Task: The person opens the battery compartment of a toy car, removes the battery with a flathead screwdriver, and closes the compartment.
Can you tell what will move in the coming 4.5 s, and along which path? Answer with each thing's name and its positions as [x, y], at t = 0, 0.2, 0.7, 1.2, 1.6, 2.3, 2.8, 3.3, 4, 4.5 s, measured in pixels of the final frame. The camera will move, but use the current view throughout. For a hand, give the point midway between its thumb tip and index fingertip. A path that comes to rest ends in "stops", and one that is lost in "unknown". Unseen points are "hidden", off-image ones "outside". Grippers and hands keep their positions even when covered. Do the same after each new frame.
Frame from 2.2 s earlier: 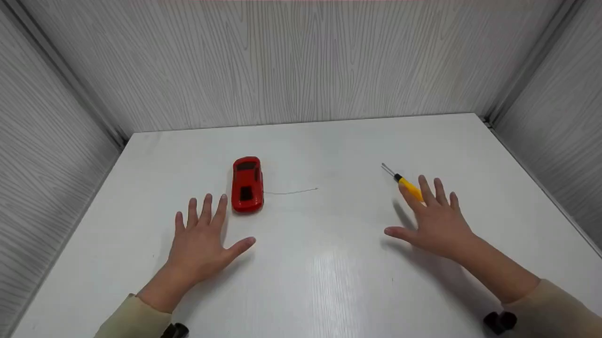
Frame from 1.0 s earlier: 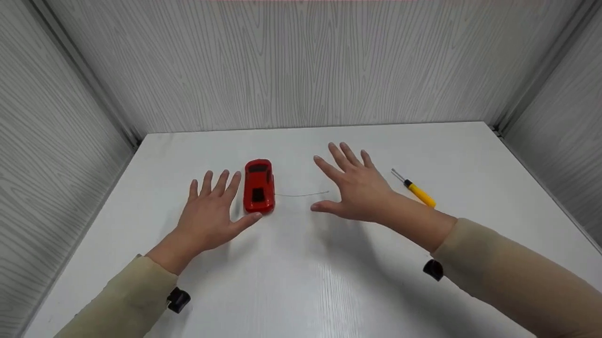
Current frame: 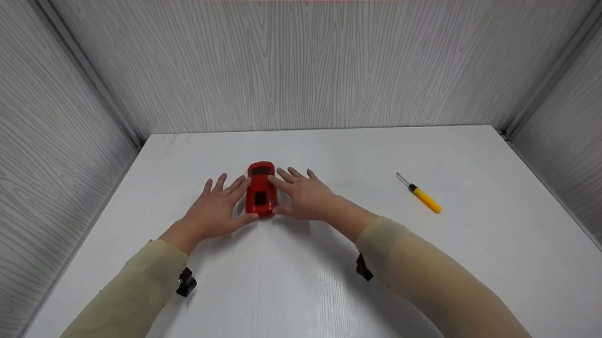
red toy car: [262, 189] [261, 189] [261, 190] [271, 193] [289, 202] [321, 220] [335, 227] [341, 232] stops
right hand: [268, 189] [268, 191] [268, 194] [279, 199] [297, 211] [330, 231] [344, 240] [351, 246] [354, 241] [373, 217]

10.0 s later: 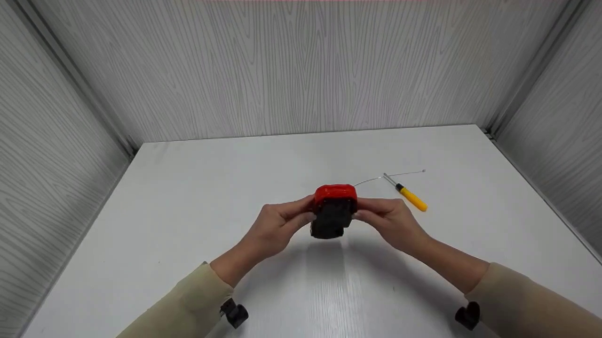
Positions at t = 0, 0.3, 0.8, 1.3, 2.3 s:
red toy car: [334, 210] [332, 212] [329, 215] [328, 221] [326, 228]
black battery cover: [331, 219] [331, 218] [328, 220] [328, 224] [326, 230]

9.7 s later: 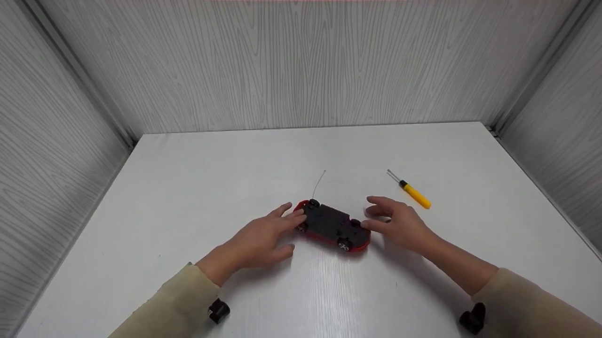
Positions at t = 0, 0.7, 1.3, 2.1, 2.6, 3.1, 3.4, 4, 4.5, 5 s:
left hand: [294, 226] [294, 233] [295, 228] [300, 244] [310, 257] [320, 262] [325, 265] [329, 254] [316, 223] [323, 229]
right hand: [361, 207] [361, 209] [362, 240] [367, 215] [351, 202] [338, 198] [333, 197] [336, 194] [345, 198] [340, 210]

